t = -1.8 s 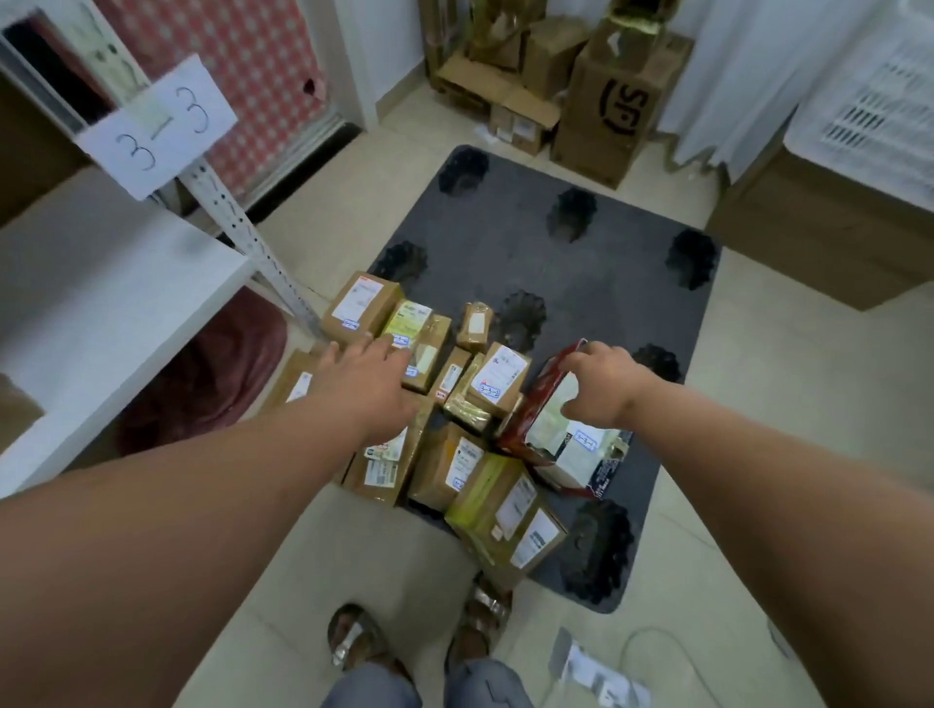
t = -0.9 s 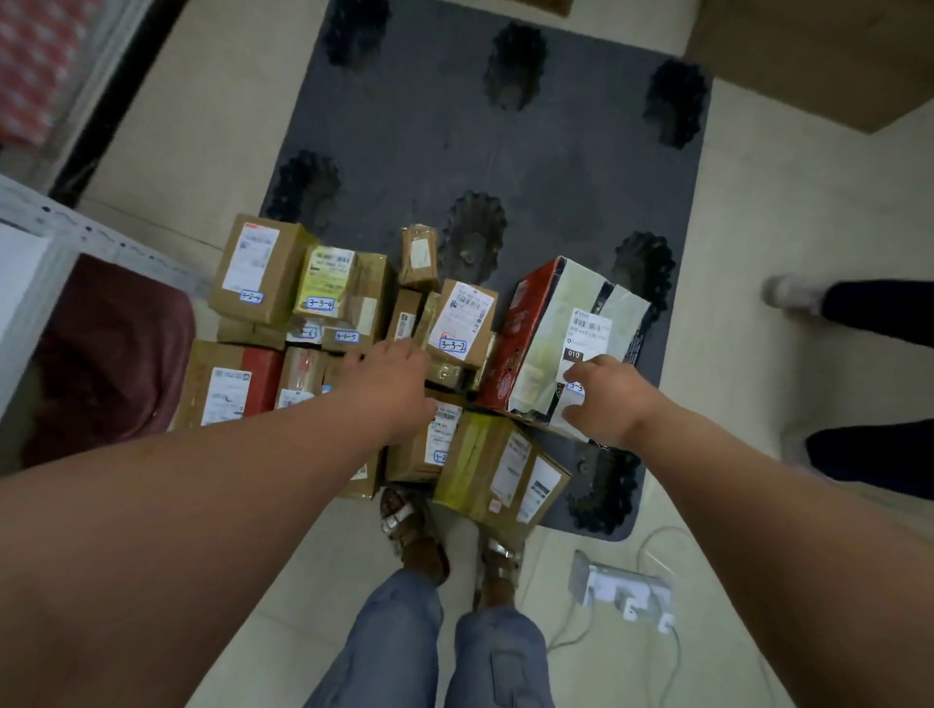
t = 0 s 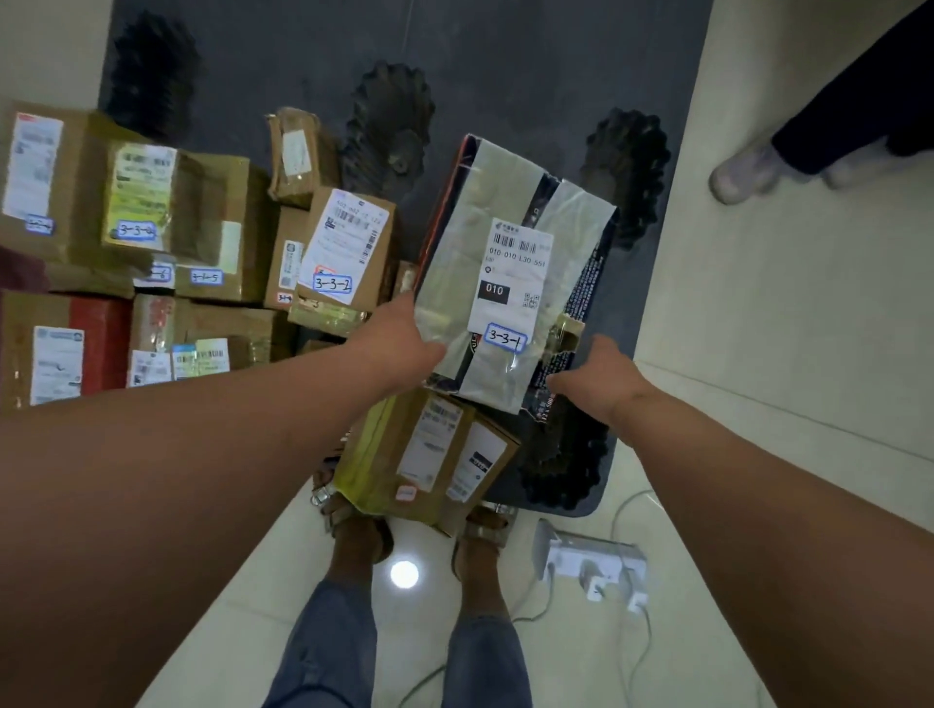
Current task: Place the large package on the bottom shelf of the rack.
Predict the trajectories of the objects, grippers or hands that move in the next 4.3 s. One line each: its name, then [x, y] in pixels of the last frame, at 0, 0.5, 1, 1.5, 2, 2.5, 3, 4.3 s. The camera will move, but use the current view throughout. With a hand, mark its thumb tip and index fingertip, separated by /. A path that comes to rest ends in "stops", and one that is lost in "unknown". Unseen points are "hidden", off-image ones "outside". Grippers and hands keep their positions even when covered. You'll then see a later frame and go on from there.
large red Paulaner carton with pale tape: [511, 280] [515, 297] [510, 251] [390, 242] [100, 210] outside outside hidden
left hand: [444, 344]/[428, 308] [441, 319]/[429, 290] [395, 283]/[376, 244] [100, 321]/[132, 269] unknown
right hand: [549, 380]/[583, 352] [552, 355]/[577, 350] [572, 328]/[617, 300] [508, 340]/[542, 223] outside unknown

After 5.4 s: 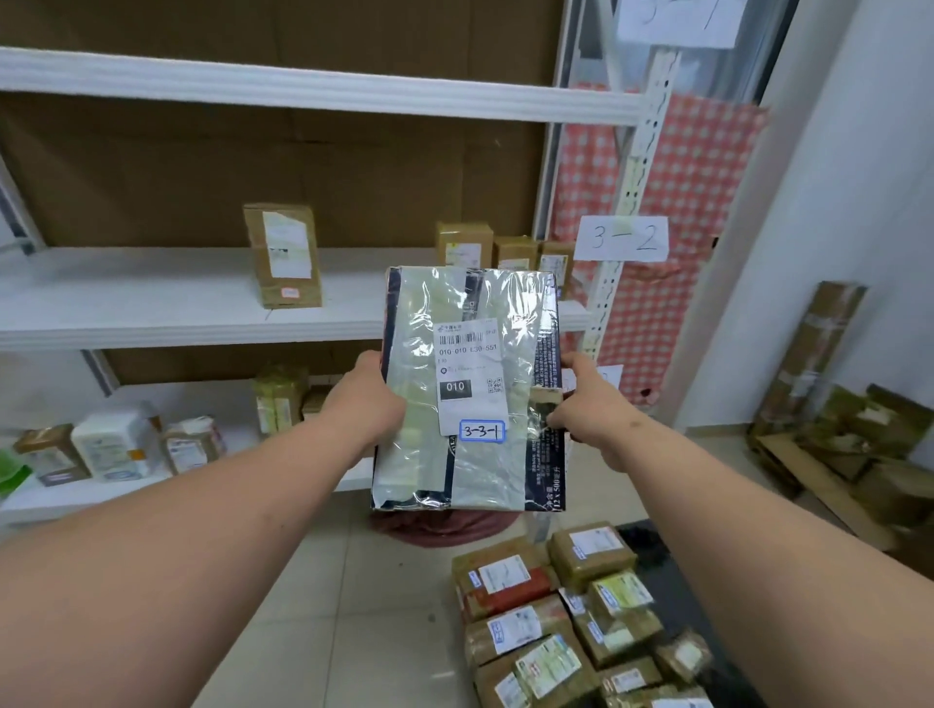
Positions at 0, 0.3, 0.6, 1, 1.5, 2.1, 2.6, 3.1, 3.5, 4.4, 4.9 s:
large red Paulaner carton with pale tape: [470, 388] [496, 409] [501, 454] [514, 476] [505, 503] [459, 482] [462, 451] [476, 407] [481, 397] [484, 398] [497, 394]
left hand: [400, 398]/[388, 367] [434, 413]/[418, 381] [464, 430]/[451, 415] [467, 436]/[457, 431] [452, 398]/[444, 422] [417, 404]/[420, 409] [418, 396]/[423, 391] [446, 380]/[446, 370] [454, 375]/[453, 365] [463, 386]/[457, 374] [478, 377]/[473, 366]
right hand: [559, 421]/[556, 362] [576, 427]/[583, 398] [566, 450]/[579, 420] [573, 457]/[585, 421] [543, 445]/[560, 423] [491, 417]/[507, 419] [497, 403]/[506, 401] [508, 391]/[514, 381] [509, 394]/[517, 378] [514, 405]/[511, 381] [521, 401]/[521, 373]

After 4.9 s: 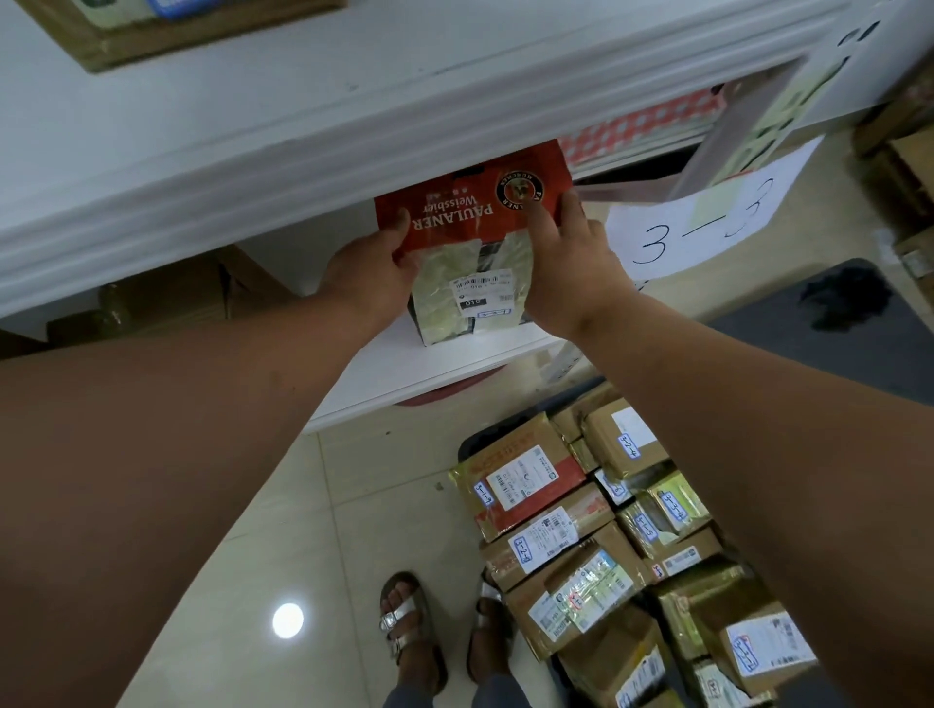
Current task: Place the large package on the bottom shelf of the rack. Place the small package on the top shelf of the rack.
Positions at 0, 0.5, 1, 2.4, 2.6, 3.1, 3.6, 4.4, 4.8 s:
large red Paulaner carton with pale tape: [473, 244] [503, 225] [512, 226] stops
left hand: [419, 244]/[400, 201] [446, 250]/[435, 176] [434, 268]/[446, 191] [398, 484]/[404, 375] [361, 614]/[370, 497] outside/[579, 665] outside/[681, 674] [586, 648]/[583, 601] [566, 615]/[563, 598]
right hand: [537, 290]/[531, 203] [564, 264]/[540, 200] [566, 263]/[554, 183] [533, 474]/[542, 376] [530, 623]/[555, 506] outside outside outside/[688, 686] [629, 667]/[624, 646]

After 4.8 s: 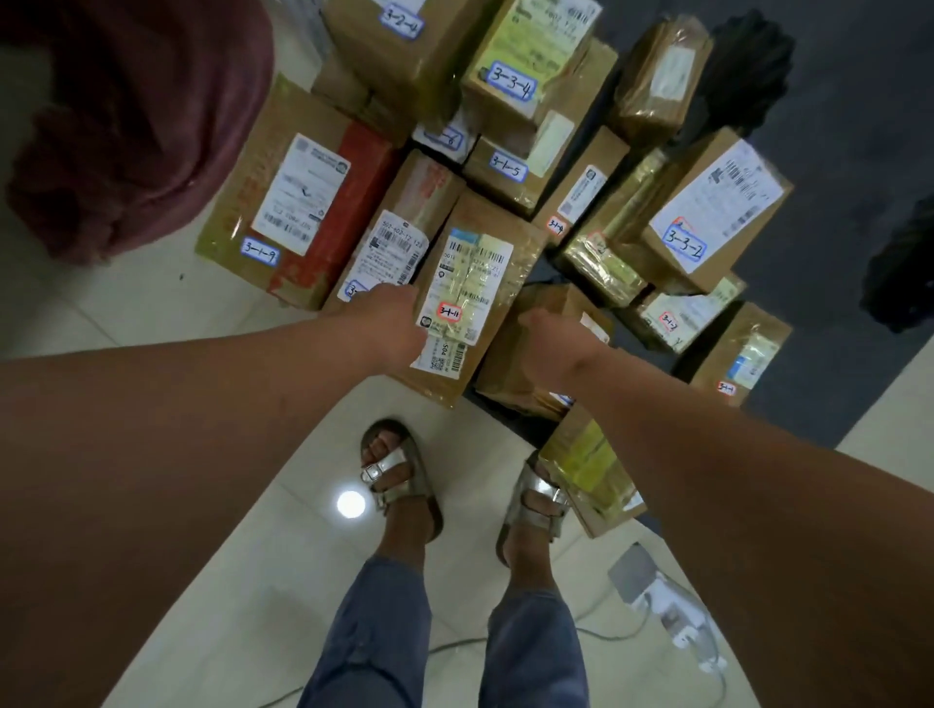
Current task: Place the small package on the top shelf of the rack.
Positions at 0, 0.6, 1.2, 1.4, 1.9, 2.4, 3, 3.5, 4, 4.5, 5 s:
small taped package with blue-cornered label (3-1-11): [466, 286] [458, 283] [424, 233] [387, 181] hidden hidden hidden hidden hidden hidden hidden
left hand: [421, 331]/[418, 315] [413, 314]/[430, 299] [384, 266]/[389, 219] [322, 257]/[319, 181] unknown
right hand: [532, 345]/[526, 329] [492, 322]/[488, 300] [465, 274]/[472, 252] [461, 232]/[456, 221] unknown

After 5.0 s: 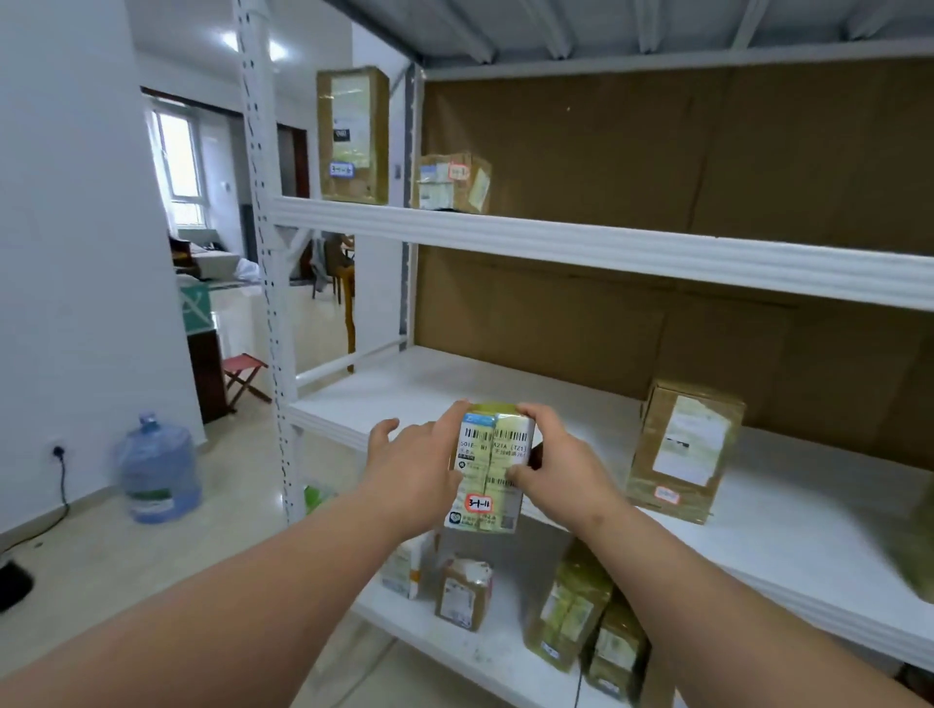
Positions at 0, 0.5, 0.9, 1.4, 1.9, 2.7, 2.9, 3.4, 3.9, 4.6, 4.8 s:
small taped package with blue-cornered label (3-1-11): [489, 469] [384, 347] [332, 253] [305, 170] [335, 157] [369, 161] [380, 163] [382, 162] [344, 159] [329, 159] [332, 160]
tall brown cardboard box with 060 label (3-1-10): [352, 136] [352, 136] [352, 136] [352, 136] [352, 136] [374, 110] [394, 110] [404, 108] [409, 142] stops
left hand: [456, 458]/[464, 389] [369, 349]/[360, 274] [315, 261]/[311, 195] [285, 165]/[263, 96] [302, 136]/[316, 123] [331, 138]/[349, 155] [350, 140]/[366, 157] [357, 143]/[375, 159] [317, 140]/[321, 131] [313, 181]/[301, 120] [311, 187]/[314, 149]
right hand: [512, 469]/[511, 410] [404, 343]/[413, 295] [347, 248]/[359, 201] [320, 164]/[335, 122] [330, 157]/[359, 117] [358, 160]/[387, 140] [371, 162]/[399, 141] [370, 159]/[400, 137] [337, 156]/[356, 135] [335, 187]/[331, 163] [336, 188]/[334, 176]

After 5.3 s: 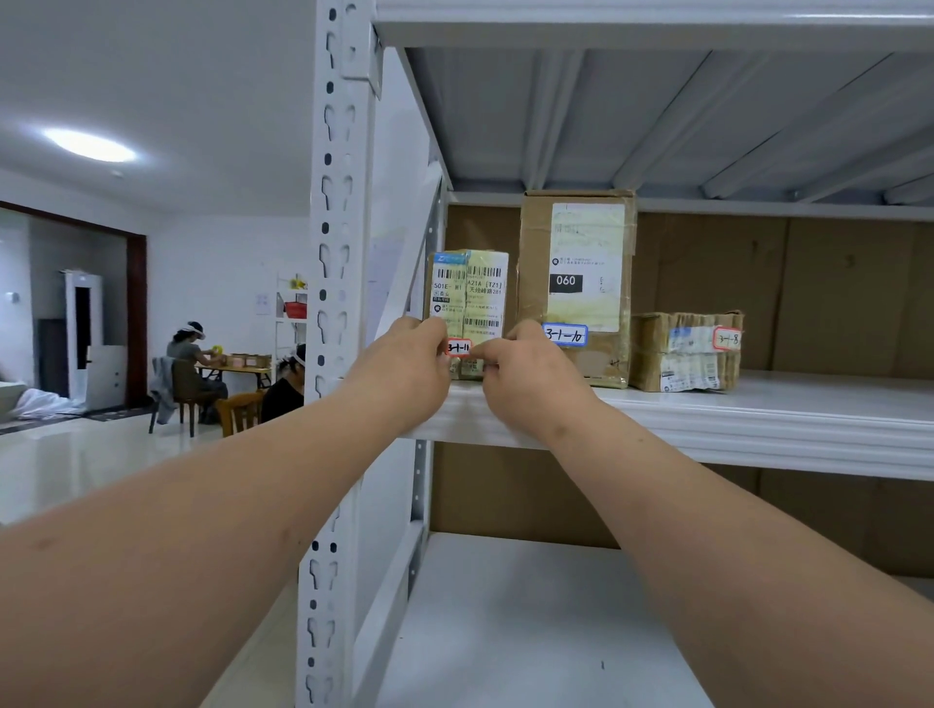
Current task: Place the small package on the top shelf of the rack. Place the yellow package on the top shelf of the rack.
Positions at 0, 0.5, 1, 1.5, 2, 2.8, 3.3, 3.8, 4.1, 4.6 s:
left hand: [443, 349]/[439, 348] [437, 350]/[436, 347] [485, 356]/[468, 332] [667, 419]/[630, 379] outside unknown
right hand: [494, 364]/[469, 350] [500, 364]/[482, 362] [513, 374]/[519, 378] [694, 447]/[682, 411] outside unknown

